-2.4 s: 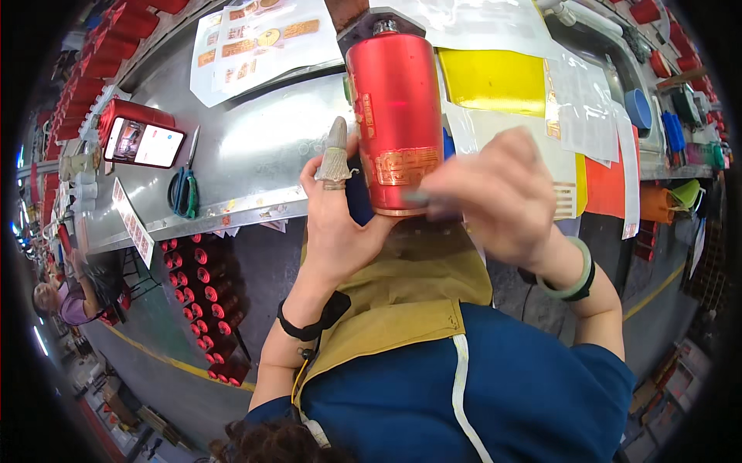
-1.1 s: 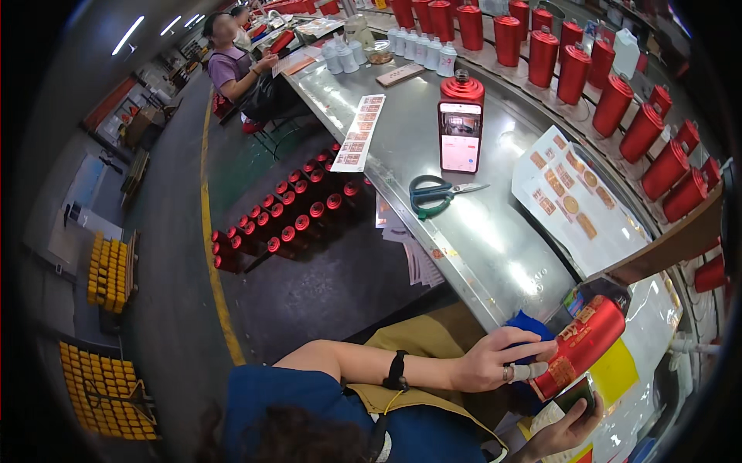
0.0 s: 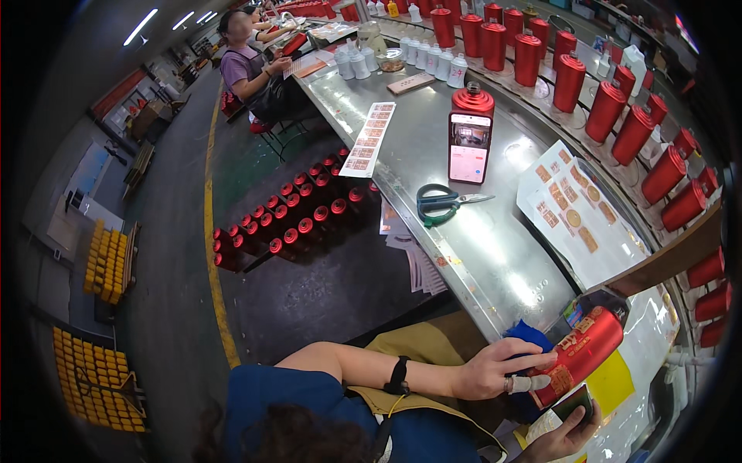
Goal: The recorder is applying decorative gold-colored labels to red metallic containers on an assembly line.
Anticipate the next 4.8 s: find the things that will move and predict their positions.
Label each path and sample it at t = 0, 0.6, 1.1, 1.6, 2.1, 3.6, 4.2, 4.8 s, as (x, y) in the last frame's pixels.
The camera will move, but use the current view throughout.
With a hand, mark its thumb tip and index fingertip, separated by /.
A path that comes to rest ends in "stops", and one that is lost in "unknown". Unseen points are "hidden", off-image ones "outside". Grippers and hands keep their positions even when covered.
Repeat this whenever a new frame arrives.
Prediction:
dark flat scraper card: (573, 406) (572, 406) (575, 408) (576, 415) (570, 399) (595, 419) (557, 390) (565, 408)
left hand: (523, 385)/(549, 379) (524, 387)/(549, 382) (527, 398)/(557, 384) (542, 400)/(578, 388) (532, 395)/(564, 350) (534, 386)/(569, 338) (525, 385)/(560, 339) (522, 387)/(560, 326)
right hand: (581, 406)/(588, 402) (579, 406)/(588, 402) (582, 408)/(590, 404) (583, 416)/(592, 412) (580, 399)/(594, 385) (601, 416)/(623, 404) (547, 414)/(559, 399) (552, 418)/(570, 407)

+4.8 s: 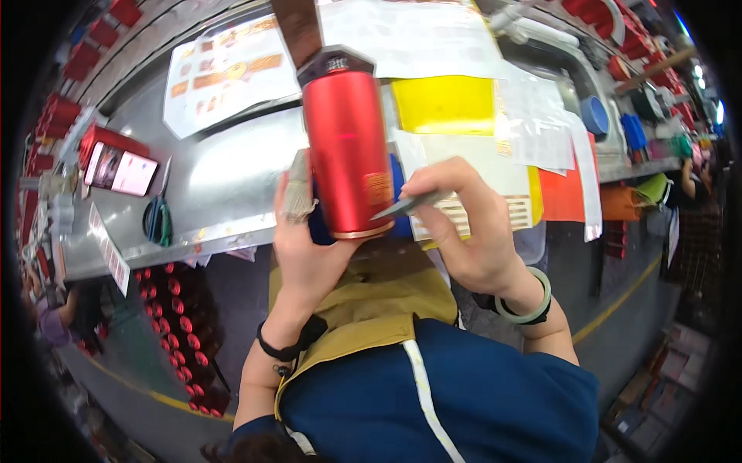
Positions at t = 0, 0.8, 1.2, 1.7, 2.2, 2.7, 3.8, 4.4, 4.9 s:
red metallic bottle: (348, 153) (343, 150) (340, 155) (357, 154) (356, 155) (353, 151) (353, 147) (370, 148) (376, 144)
dark flat scraper card: (408, 205) (590, 264) hidden hidden hidden (404, 128) (408, 95) (443, 127) (446, 127)
small square gold label: hidden hidden hidden (542, 70) (499, 76) (349, 123) (355, 120) (385, 113) (384, 110)
left hand: (369, 223)/(306, 154) (362, 221)/(306, 152) (363, 228)/(307, 159) (377, 230)/(307, 154) (380, 227)/(318, 154) (361, 167)/(315, 112) (363, 144)/(329, 105) (389, 136)/(351, 122) (387, 130)/(340, 110)
right hand: (411, 226)/(407, 199) (588, 231)/(586, 250) (596, 242)/(597, 246) (542, 70)/(544, 70) (531, 56)/(530, 52) (371, 139)/(354, 111) (346, 105)/(378, 85) (421, 78)/(419, 84) (449, 68)/(429, 87)

